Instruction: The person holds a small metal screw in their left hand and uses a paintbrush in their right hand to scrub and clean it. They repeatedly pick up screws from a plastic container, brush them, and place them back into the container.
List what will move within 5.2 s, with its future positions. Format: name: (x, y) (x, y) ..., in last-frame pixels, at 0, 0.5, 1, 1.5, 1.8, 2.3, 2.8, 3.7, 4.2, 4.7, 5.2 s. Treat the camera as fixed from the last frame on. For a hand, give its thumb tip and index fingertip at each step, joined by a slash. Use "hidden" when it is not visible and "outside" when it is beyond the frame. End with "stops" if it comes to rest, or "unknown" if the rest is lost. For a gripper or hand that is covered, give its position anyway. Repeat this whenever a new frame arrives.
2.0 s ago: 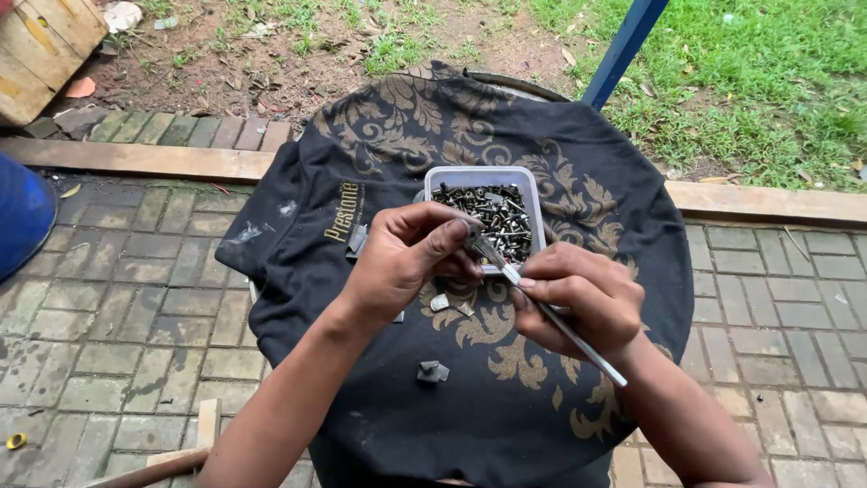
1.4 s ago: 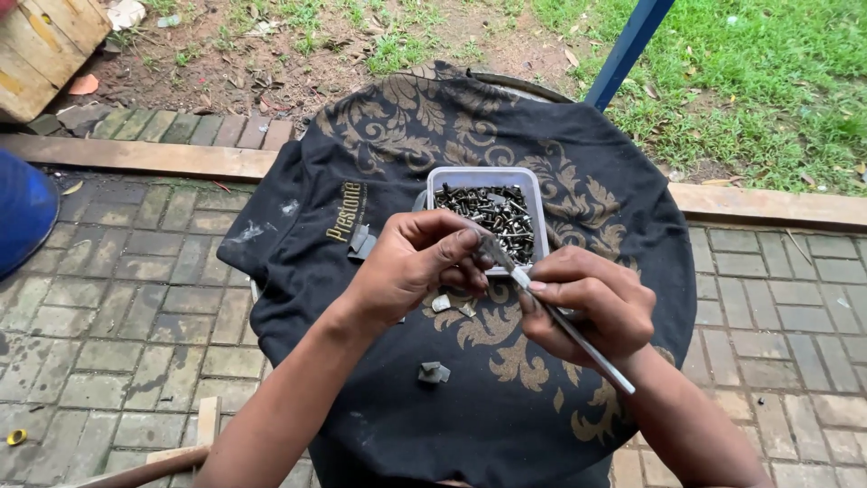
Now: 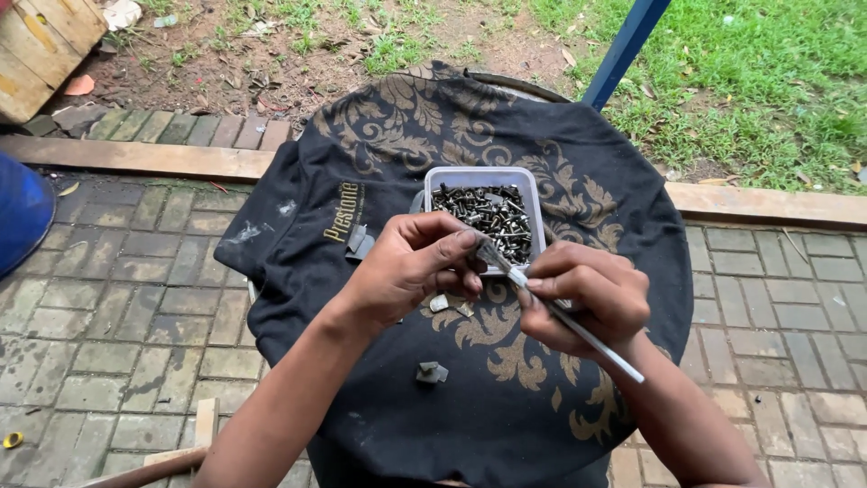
white-handled paintbrush: (561, 313) (547, 320) (559, 312) (548, 300) (553, 299) (563, 295) (564, 297) (584, 295) (572, 290) (567, 293) (576, 288)
left hand: (473, 234)/(482, 244) (468, 238)/(480, 236) (467, 232)/(481, 227) (466, 232)/(484, 220) (471, 224)/(476, 230) (471, 237)/(471, 232) (470, 238)/(486, 223) (475, 239)/(487, 233) stops
right hand: (520, 285)/(536, 295) (509, 294)/(522, 300) (520, 286)/(533, 288) (511, 276)/(526, 278) (515, 272)/(529, 278) (528, 269)/(537, 275) (527, 275)/(541, 273) (534, 269)/(555, 278) (525, 278)/(543, 271) stops

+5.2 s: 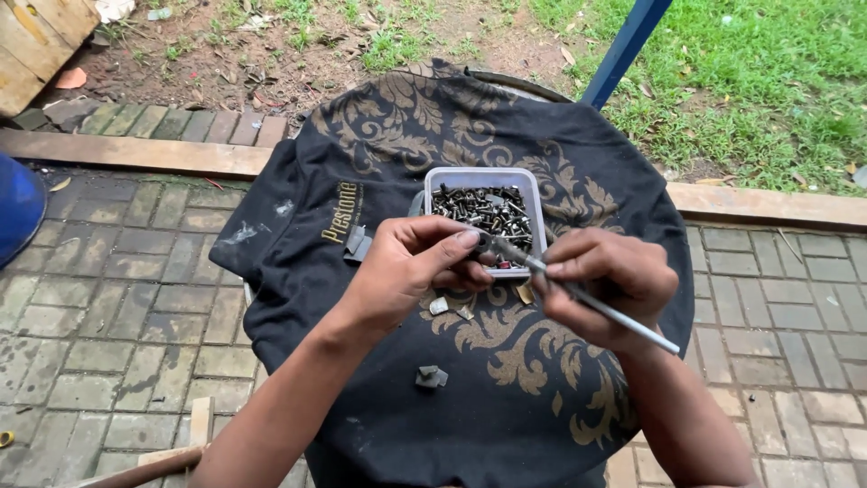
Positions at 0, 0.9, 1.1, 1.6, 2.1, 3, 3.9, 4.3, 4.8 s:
white-handled paintbrush: (581, 294) (572, 298) (583, 283) (569, 275) (585, 277) (578, 255) (592, 209) (608, 237) (590, 240)
small black washer: (484, 243) (478, 241) (477, 238) (477, 241) (476, 240) (466, 233) (488, 182) (493, 189) (485, 182)
left hand: (474, 235)/(485, 235) (471, 234)/(480, 234) (469, 229)/(478, 231) (470, 234)/(477, 236) (468, 232)/(477, 236) (458, 227)/(467, 231) (480, 174)/(491, 184) (479, 182)/(493, 197) (467, 175)/(482, 189)
right hand: (532, 279)/(548, 280) (525, 279)/(542, 284) (536, 259)/(552, 262) (524, 263)/(536, 266) (540, 255)/(554, 259) (540, 233)/(551, 237) (599, 172)/(562, 204) (602, 208)/(568, 234) (583, 222)/(552, 246)

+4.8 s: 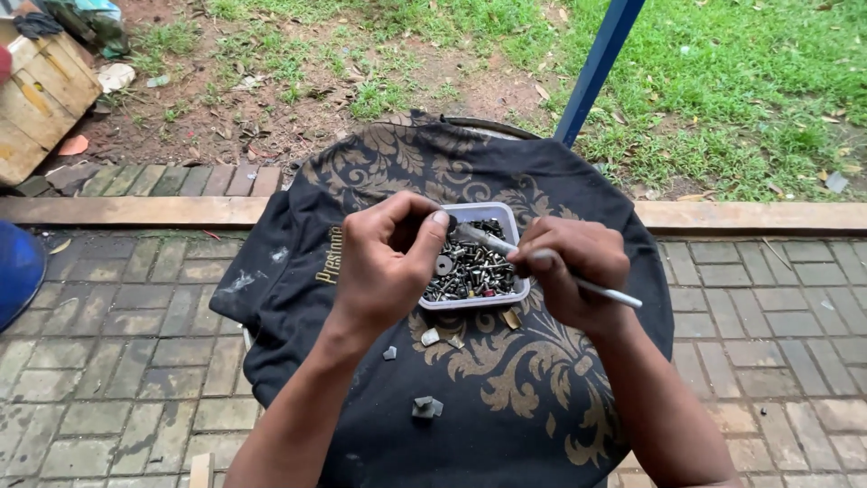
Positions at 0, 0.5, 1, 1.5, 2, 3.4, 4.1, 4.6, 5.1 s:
white-handled paintbrush: (545, 266) (565, 251) (551, 270) (562, 278) (557, 280) (570, 260) (525, 285) (557, 247) (537, 261)
small black washer: (451, 221) (442, 225) (454, 230) (453, 230) (461, 236) (460, 241) (488, 279) (510, 231) (495, 245)
left hand: (435, 216)/(450, 228) (425, 218)/(440, 231) (440, 227)/(455, 241) (439, 222)/(455, 237) (452, 234)/(465, 252) (449, 235)/(462, 257) (478, 267)/(483, 281) (491, 257)/(500, 222) (485, 250)/(498, 229)
right hand: (534, 251)/(515, 273) (564, 232)/(528, 251) (541, 258)/(523, 269) (557, 269)/(530, 269) (565, 275)/(526, 278) (553, 242)/(540, 250) (488, 276)/(493, 294) (517, 236)/(506, 246) (498, 251)/(495, 263)

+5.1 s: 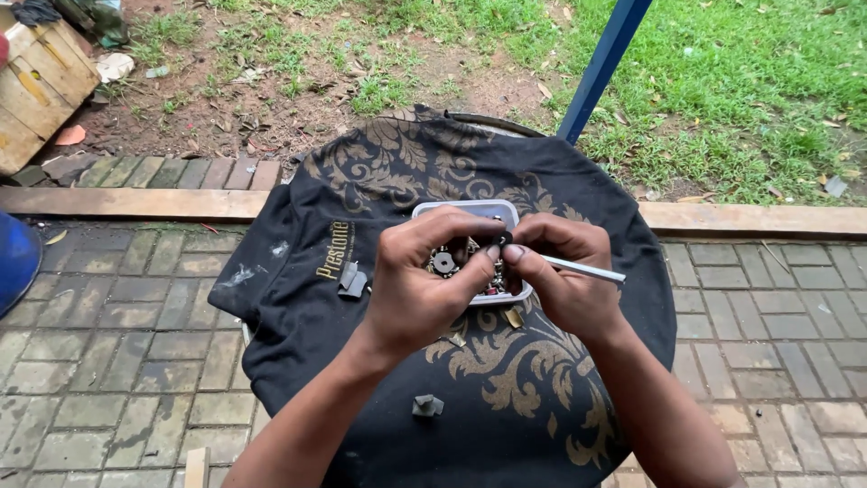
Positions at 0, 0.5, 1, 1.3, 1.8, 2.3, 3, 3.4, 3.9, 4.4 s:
white-handled paintbrush: (545, 259) (564, 235) (539, 266) (544, 264) (539, 275) (544, 273) (555, 266) (556, 277) (561, 274) (559, 282)
small black washer: (503, 241) (468, 209) stops
left hand: (493, 246)/(507, 226) (459, 216)/(462, 199) (461, 220)/(422, 207) (462, 222)/(422, 210) (460, 221)/(416, 212) (457, 221)/(413, 218) (453, 224)/(418, 244) (454, 225)/(424, 247) (454, 222)/(424, 253) (455, 224)/(425, 255)
right hand: (505, 248)/(501, 260) (540, 218)/(532, 215) (513, 259)/(513, 259) (518, 259)/(519, 260) (513, 270)/(513, 273) (519, 266)/(521, 271) (534, 252)/(527, 254) (530, 262)/(525, 263) (541, 251)/(538, 253) (539, 255)/(534, 256)

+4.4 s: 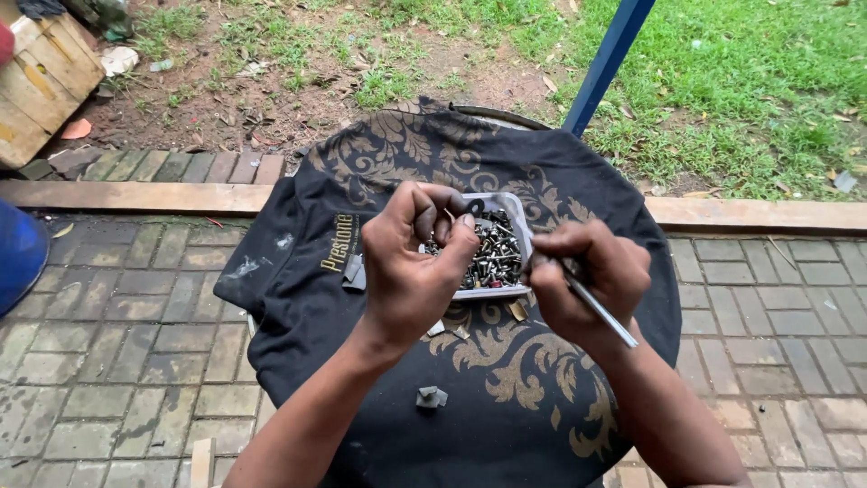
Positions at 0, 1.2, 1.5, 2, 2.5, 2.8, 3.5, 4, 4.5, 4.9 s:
white-handled paintbrush: (565, 275) (570, 270) (555, 282) (558, 271) (565, 270) (565, 260) (570, 263) (575, 254) (574, 267) (590, 252)
left hand: (460, 216)/(430, 247) (460, 216)/(412, 238) (463, 217)/(412, 230) (472, 227)/(422, 230) (462, 219)/(440, 233) (463, 220)/(451, 236) (465, 222)/(465, 226) (471, 223)/(456, 245) (473, 223)/(465, 240) (472, 226)/(472, 230)
right hand: (545, 248)/(540, 249) (541, 255)/(548, 244) (523, 271)/(532, 267) (525, 255)/(535, 260) (542, 248)/(540, 250) (538, 238)/(531, 233) (524, 221)/(533, 230) (530, 219)/(539, 227) (517, 235)/(529, 243) (541, 209)/(552, 220)

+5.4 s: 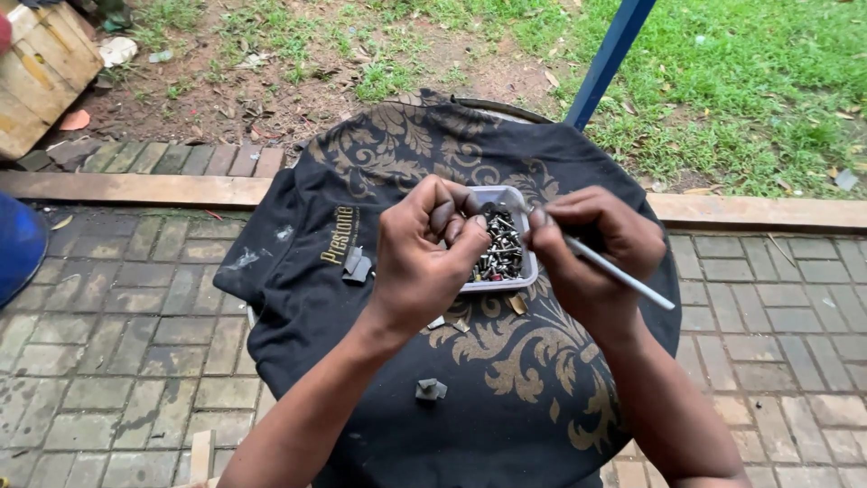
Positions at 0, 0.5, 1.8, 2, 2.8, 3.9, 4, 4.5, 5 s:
white-handled paintbrush: (584, 251) (579, 263) (585, 271) (576, 274) (596, 235) (585, 256) (594, 255) (580, 267) (600, 255)
left hand: (472, 218)/(473, 215) (474, 217)/(471, 220) (468, 214)/(437, 204) (467, 214)/(437, 206) (481, 224)/(449, 217) (484, 229)/(450, 222) stops
right hand: (535, 210)/(546, 220) (526, 222)/(542, 234) (529, 242)/(544, 246) (518, 247)/(534, 253) (553, 216)/(571, 226) (528, 226)/(557, 240) (535, 224)/(564, 238) (530, 230)/(557, 244) (541, 220)/(565, 234)

